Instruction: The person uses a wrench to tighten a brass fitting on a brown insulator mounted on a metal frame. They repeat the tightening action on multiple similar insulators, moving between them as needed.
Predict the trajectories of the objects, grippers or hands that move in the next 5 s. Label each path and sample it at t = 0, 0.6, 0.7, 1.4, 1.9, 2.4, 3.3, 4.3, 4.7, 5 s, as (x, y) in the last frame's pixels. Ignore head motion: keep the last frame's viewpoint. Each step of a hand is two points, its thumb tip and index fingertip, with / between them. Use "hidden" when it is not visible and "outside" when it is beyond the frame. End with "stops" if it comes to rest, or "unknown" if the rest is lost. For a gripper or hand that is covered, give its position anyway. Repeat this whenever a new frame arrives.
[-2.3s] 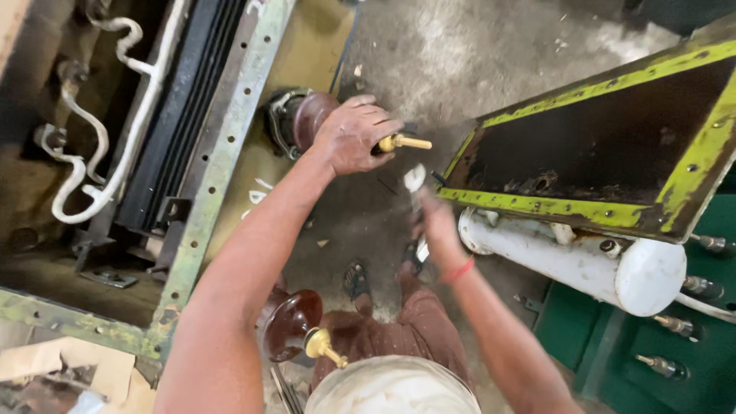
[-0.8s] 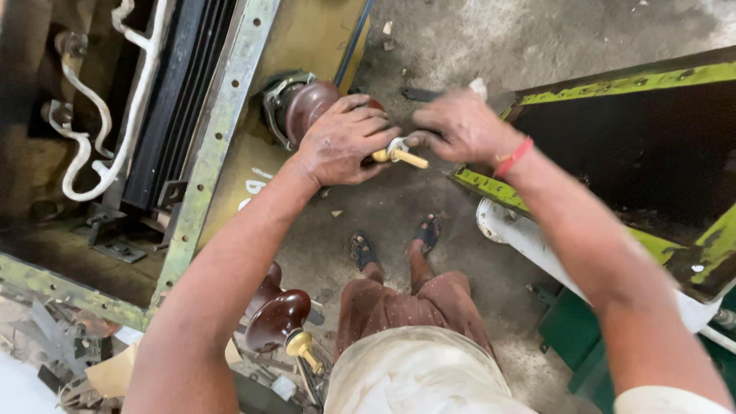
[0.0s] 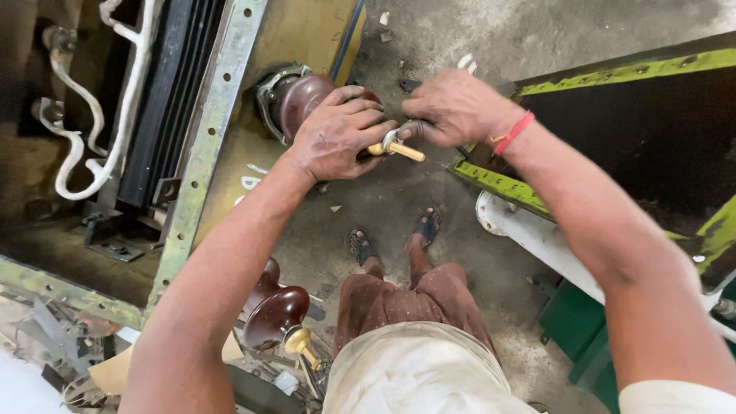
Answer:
silver double open-ended wrench: (429, 103) (449, 141) (445, 118) (397, 188) (445, 125) (377, 196) (418, 91) (420, 293) (350, 358) (343, 357)
left hand: (381, 156)/(395, 126) (379, 159)/(394, 130) (379, 157)/(394, 129) (378, 157)/(394, 127) (378, 159)/(393, 128) (374, 163)/(394, 127) (373, 160)/(389, 127) (328, 248)/(326, 197) (310, 344)/(328, 323) (308, 329)/(326, 309)
right hand: (408, 133)/(428, 118) (423, 148)/(443, 148) (421, 138)/(440, 129) (388, 133)/(381, 150) (413, 142)/(437, 136) (399, 169)/(379, 189) (409, 130)/(415, 108) (391, 294)/(403, 307) (332, 357)/(344, 333) (332, 354)/(328, 333)

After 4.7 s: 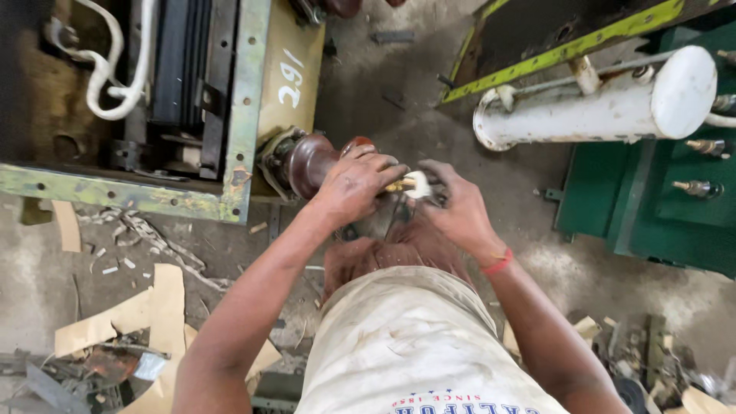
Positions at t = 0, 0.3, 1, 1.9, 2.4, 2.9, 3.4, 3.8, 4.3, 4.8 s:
silver double open-ended wrench: (437, 195) (434, 188) (433, 171) (440, 179) (441, 177) (437, 175) (443, 175) (443, 176) (438, 171) (441, 170)
left hand: (392, 201)/(407, 167) (384, 194)/(399, 161) (400, 178)/(398, 155) (405, 177)/(399, 152) (400, 178)/(398, 152) (402, 173)/(401, 150) stops
right hand: (420, 202)/(424, 174) (421, 193)/(414, 166) (412, 159)/(419, 161) (424, 147)/(431, 169) (417, 160)/(426, 165) (417, 165)/(426, 152) (421, 157)/(432, 164) (423, 150)/(431, 168) (416, 159)/(426, 153) (420, 151)/(429, 163)

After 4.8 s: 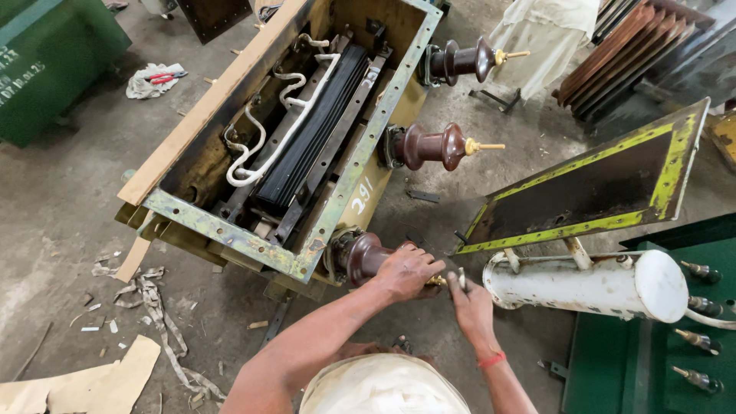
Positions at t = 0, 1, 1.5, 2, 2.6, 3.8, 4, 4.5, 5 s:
silver double open-ended wrench: (466, 299) (452, 299) (449, 302) (450, 307) (453, 305) (446, 302) (450, 305) (444, 302) (444, 300)
left hand: (436, 291)/(435, 270) (424, 290)/(429, 271) (412, 286)/(419, 266) (415, 287)/(421, 267) (423, 287)/(418, 270) (416, 290)/(417, 267) stops
right hand: (451, 278)/(455, 292) (434, 279)/(441, 292) (437, 280)/(438, 286) (432, 284)/(438, 279) (436, 279)/(440, 286) (428, 282)/(435, 292) (431, 284)/(437, 279) (427, 278)/(432, 294) (428, 280)/(432, 288)

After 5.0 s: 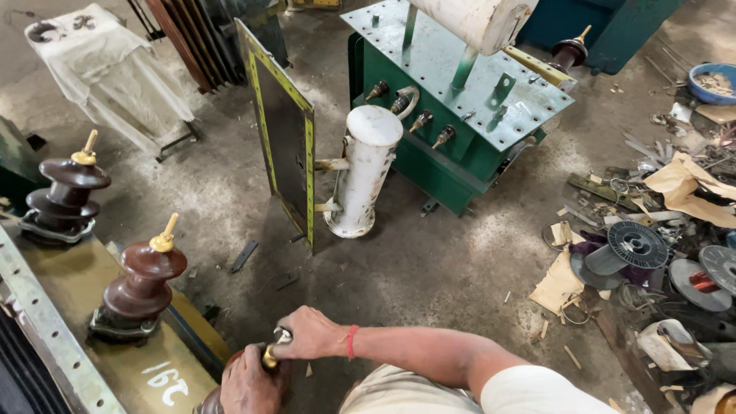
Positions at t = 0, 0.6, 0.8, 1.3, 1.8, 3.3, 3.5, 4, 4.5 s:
silver double open-ended wrench: (302, 336) (305, 337) (312, 338) (308, 338) (349, 301) (310, 375) (283, 380) (335, 337) (276, 308)
left hand: (286, 355)/(263, 349) (285, 359)/(262, 351) (284, 359)/(263, 353) (280, 362)/(263, 351) (294, 361)/(269, 353) (292, 365)/(276, 343) stops
right hand: (273, 351)/(288, 343) (276, 353)/(288, 344) (277, 354)/(279, 339) (276, 356)/(282, 338) (317, 292)/(317, 302) (326, 413)/(309, 387) (281, 411)/(263, 400) (333, 340)/(345, 338) (229, 297)/(236, 287)

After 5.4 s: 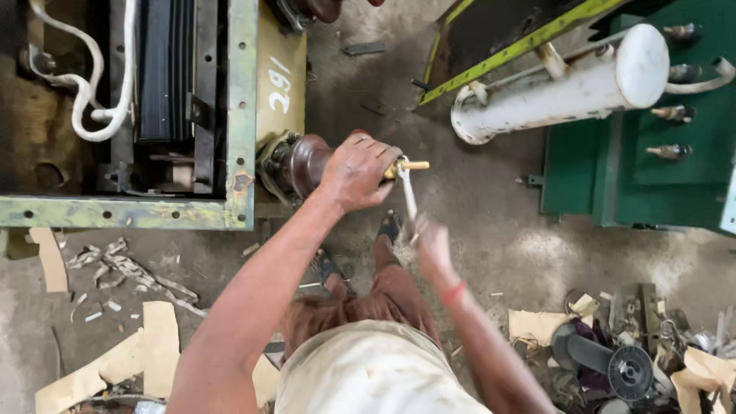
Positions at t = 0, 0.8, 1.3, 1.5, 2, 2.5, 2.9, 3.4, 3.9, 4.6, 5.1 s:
silver double open-ended wrench: (411, 201) (409, 131) (388, 211) (389, 241) (414, 133) (383, 226) (431, 153) (392, 220) (434, 153) (403, 218) (389, 227)
left hand: (390, 183)/(395, 157) (389, 184)/(392, 161) (379, 185)/(393, 159) (385, 183)/(393, 155) (384, 193)/(390, 166) (380, 192)/(395, 159) (384, 192)/(394, 164) (378, 193)/(394, 163) (382, 195)/(392, 166) (380, 200)/(391, 167) (408, 172)/(417, 148)
right hand: (412, 208)/(409, 227) (381, 91)/(381, 86) (394, 179)/(388, 195) (396, 209)/(390, 226) (407, 164)/(417, 146) (388, 215)/(382, 227) (414, 170)/(429, 160) (396, 201)/(389, 212) (418, 170)/(435, 162) (402, 200)/(395, 212) (393, 198)/(374, 207)

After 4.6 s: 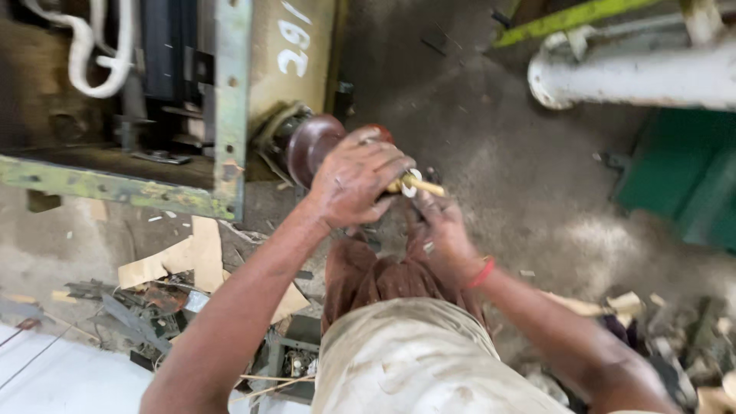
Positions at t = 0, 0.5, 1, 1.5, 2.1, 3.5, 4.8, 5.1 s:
silver double open-ended wrench: (421, 214) (376, 257) (247, 218) (54, 224) outside outside outside outside
left hand: (392, 198)/(409, 164) (436, 163)/(450, 139) (226, 320)/(224, 318) (173, 333)/(181, 332) outside outside outside outside
right hand: (423, 194)/(414, 204) (386, 225)/(361, 234) (239, 236)/(249, 229) (45, 235)/(61, 225) outside outside outside outside

